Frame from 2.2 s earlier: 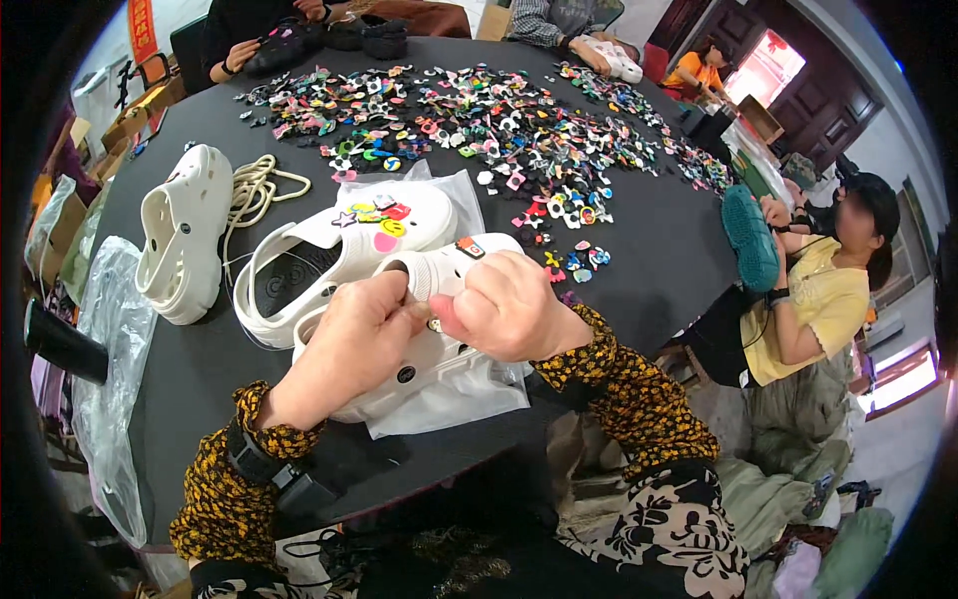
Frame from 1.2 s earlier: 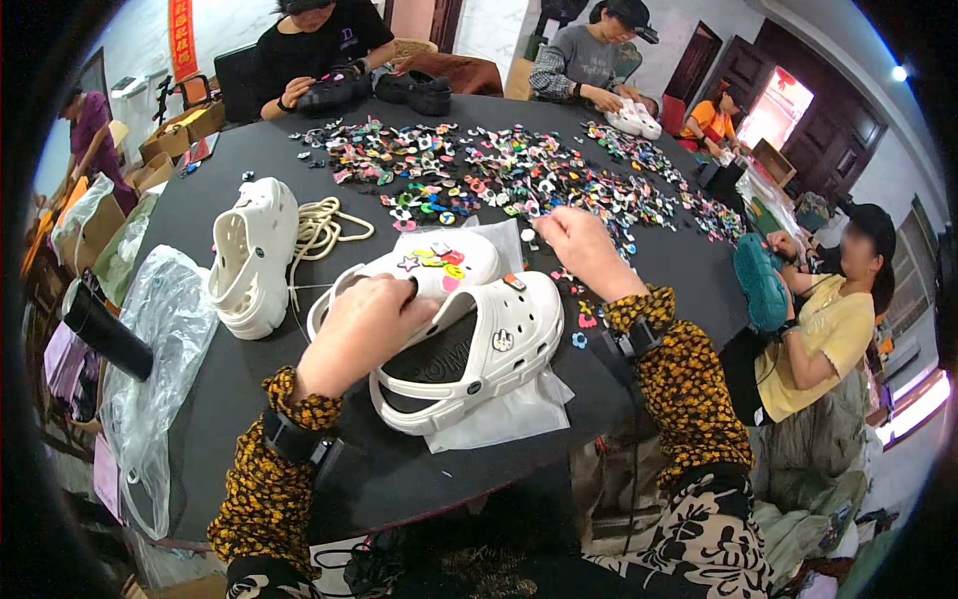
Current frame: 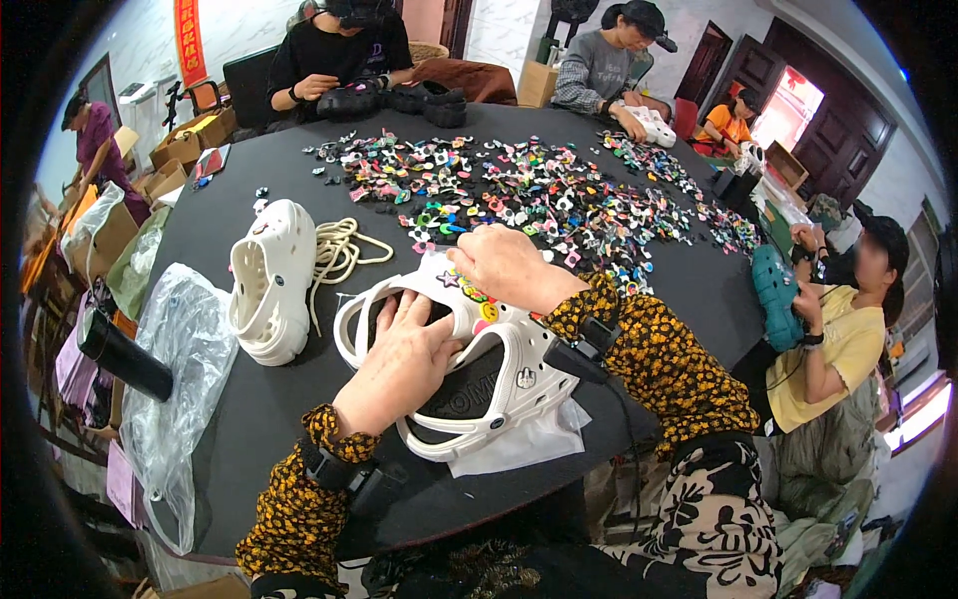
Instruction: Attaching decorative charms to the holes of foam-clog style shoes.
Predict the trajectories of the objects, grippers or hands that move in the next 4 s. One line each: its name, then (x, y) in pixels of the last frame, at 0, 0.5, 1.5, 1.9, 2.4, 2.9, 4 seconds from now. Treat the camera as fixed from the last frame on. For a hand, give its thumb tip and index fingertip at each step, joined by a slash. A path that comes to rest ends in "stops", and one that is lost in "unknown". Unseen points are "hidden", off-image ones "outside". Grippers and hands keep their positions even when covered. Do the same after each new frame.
right hand: (452, 256)/(472, 259) (453, 265)/(475, 267) (459, 277)/(480, 280) (462, 290)/(472, 287) (538, 253)/(556, 265) (508, 250)/(513, 252) (444, 279)/(462, 280)

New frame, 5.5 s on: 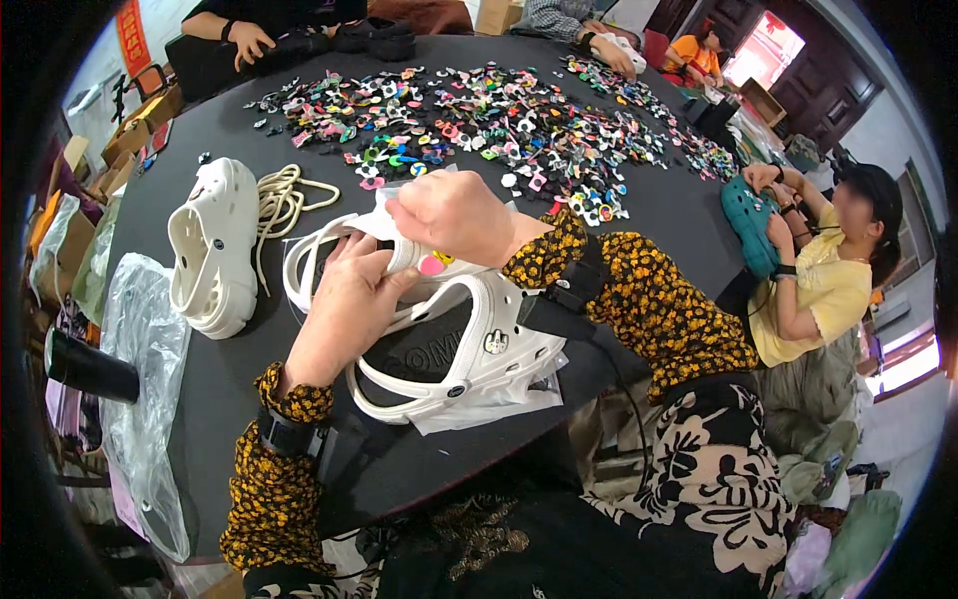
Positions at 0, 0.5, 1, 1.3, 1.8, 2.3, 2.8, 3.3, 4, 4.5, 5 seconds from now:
white foam clog with pink heart charm: (385, 252) (392, 251) (390, 246) (373, 233) (377, 246) (379, 242) (370, 240) (371, 241) (349, 215) (381, 216) (374, 226)
yellow and black charm: hidden hidden hidden hidden hidden hidden hidden hidden (422, 212) (427, 228) (428, 233)
yellow lettering charm: hidden hidden hidden hidden hidden hidden hidden hidden (406, 164) (412, 181) (416, 195)
yellow smiley face charm: (445, 256) (445, 256) (444, 250) (426, 237) (441, 239) (463, 242) (442, 266) (447, 257) (418, 255) stops
purple star charm: hidden hidden hidden hidden hidden hidden hidden hidden (385, 180) (402, 197) (397, 205)
left hand: (410, 276)/(382, 286) (413, 274)/(392, 282) (414, 243)/(400, 258) (382, 218)/(388, 233) (394, 209)/(410, 235) (400, 208)/(421, 228) (390, 209)/(409, 210) (388, 207)/(405, 194) (390, 220)/(402, 212) (409, 217)/(412, 223) (404, 223)/(408, 223)
right hand: (394, 221)/(408, 215) (404, 195)/(424, 206) (390, 205)/(409, 212) (361, 180)/(396, 183) (376, 154)/(421, 164) (408, 123)/(432, 149) (373, 165)/(412, 176) (394, 150)/(434, 167) (431, 224)/(416, 202) (434, 233)/(419, 215) (437, 242)/(432, 225)

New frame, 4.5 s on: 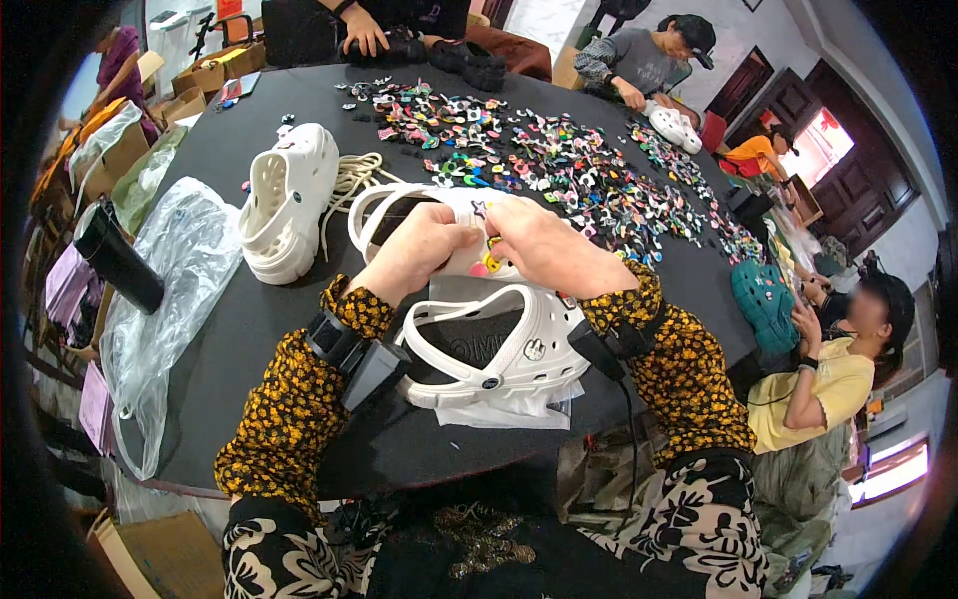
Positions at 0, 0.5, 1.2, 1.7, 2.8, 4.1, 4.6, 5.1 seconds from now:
yellow lettering charm: (493, 199) (489, 212) (489, 214) (487, 218) (482, 211) (480, 213) (481, 218) (482, 223)
left hand: (480, 230)/(480, 236) (474, 233)/(476, 235) (476, 236)/(479, 227) (479, 239)/(482, 224) (464, 232)/(469, 226) stops
right hand: (499, 249)/(492, 230) (500, 257)/(501, 241) (504, 254)/(509, 248) (503, 257)/(507, 251) (588, 229)/(586, 224) (481, 223)/(482, 206) (485, 228)/(494, 220) (492, 229)/(497, 224)

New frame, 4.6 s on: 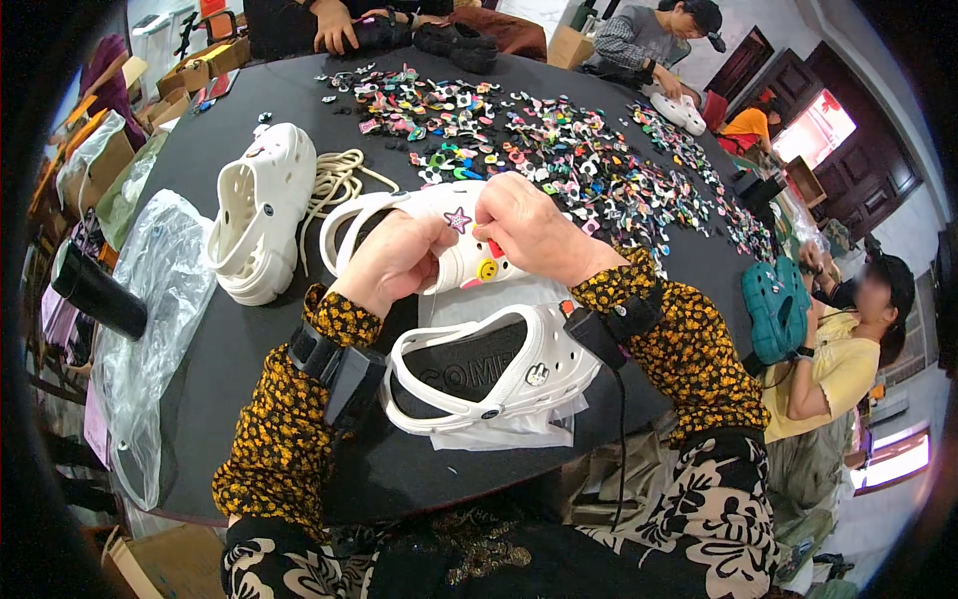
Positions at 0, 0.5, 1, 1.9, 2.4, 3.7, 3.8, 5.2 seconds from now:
purple star charm: (458, 220) (458, 221) (459, 224) (460, 223) (458, 221) (459, 221) (459, 221) (441, 208)
left hand: (454, 229)/(452, 223) (456, 231)/(460, 221) (455, 233)/(457, 227) (449, 233)/(455, 232) (452, 230)/(456, 231) (447, 234)/(457, 229) (447, 235)/(456, 230) (419, 184)/(437, 194)
right hand: (481, 230)/(490, 221) (489, 230)/(494, 225) (488, 239)/(477, 222) (478, 240)/(478, 219) (491, 227)/(494, 218) (576, 208)/(573, 204) (576, 211)/(572, 205) (482, 265)/(478, 243)

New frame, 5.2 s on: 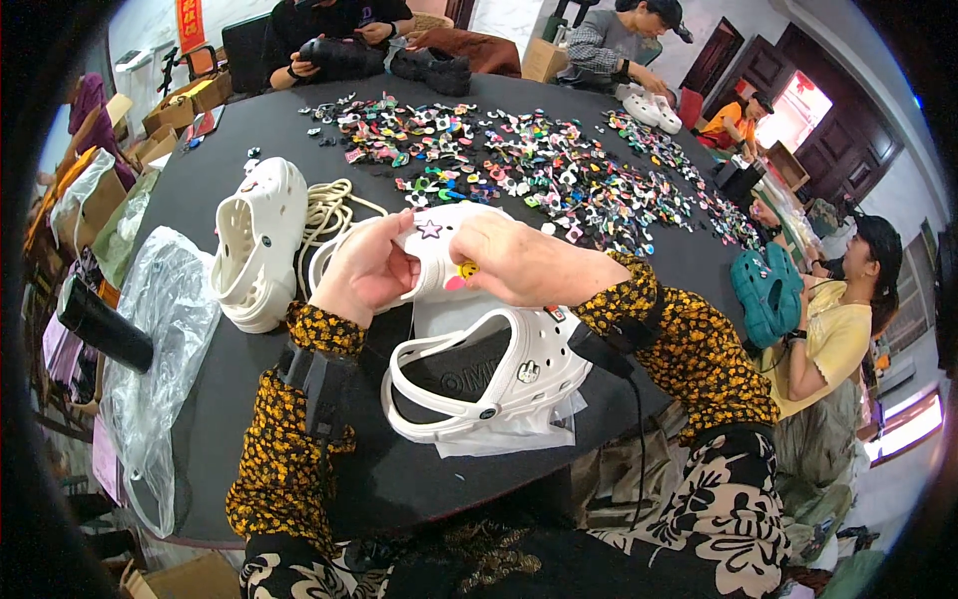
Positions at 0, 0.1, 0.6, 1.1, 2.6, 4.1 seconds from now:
yellow smiley face charm: (467, 270) (471, 271) (468, 267) (462, 260) (571, 253) hidden
left hand: (407, 208)/(424, 216) (412, 212)/(428, 220) (426, 216)/(436, 230) (444, 239)/(449, 256) (442, 260)/(445, 267) (446, 271)/(455, 268)
right hand: (472, 279)/(466, 259) (472, 282)/(467, 261) (468, 275)/(471, 254) (462, 270)/(450, 248) (574, 252)/(568, 247) (440, 232)/(421, 223)

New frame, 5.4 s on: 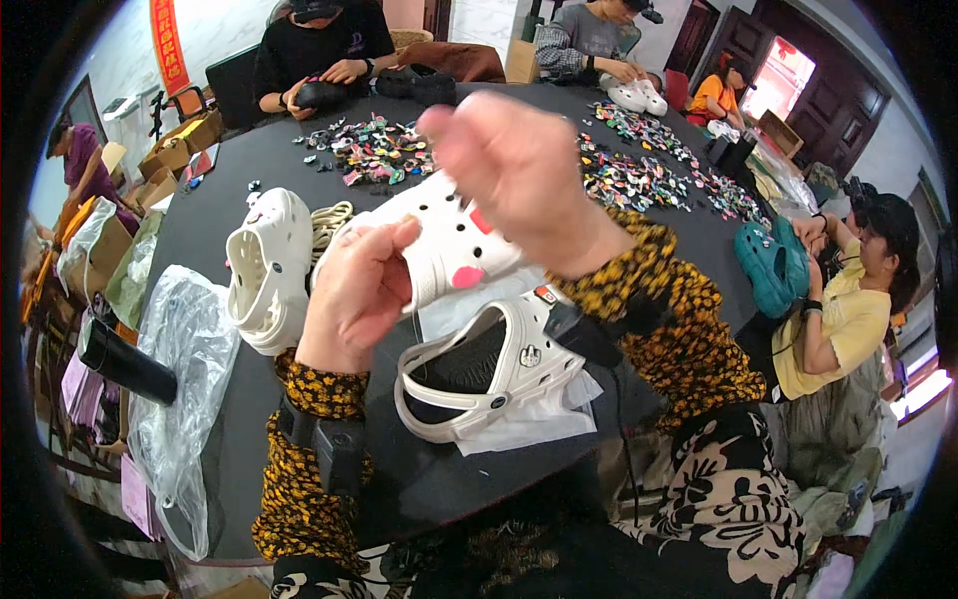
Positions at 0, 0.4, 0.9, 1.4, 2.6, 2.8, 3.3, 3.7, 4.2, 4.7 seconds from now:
white foam clog with pink heart charm: (424, 247) (426, 246) (439, 251) (446, 248) (436, 255) (436, 257) (446, 248) (444, 262) (438, 254) (424, 263)
red square charm: (482, 220) (462, 229) (478, 237) (483, 238) hidden hidden (545, 189) hidden hidden hidden
left hand: (410, 221)/(433, 207) (399, 228)/(415, 222) (412, 232)/(429, 223) (417, 232)/(434, 226) (419, 231)/(427, 239) (423, 232)/(433, 239) (417, 229)/(436, 218) (429, 239)/(440, 237) (415, 228)/(423, 231) (403, 241)/(408, 247)
right hand: (423, 142)/(446, 142) (559, 222)/(572, 235) (574, 212)/(580, 219) (532, 224)/(525, 217) (454, 239)/(483, 232) (456, 245)/(491, 245) (535, 119)/(545, 164) (460, 185)/(492, 197) (494, 200)/(527, 200) (561, 237)/(579, 248)

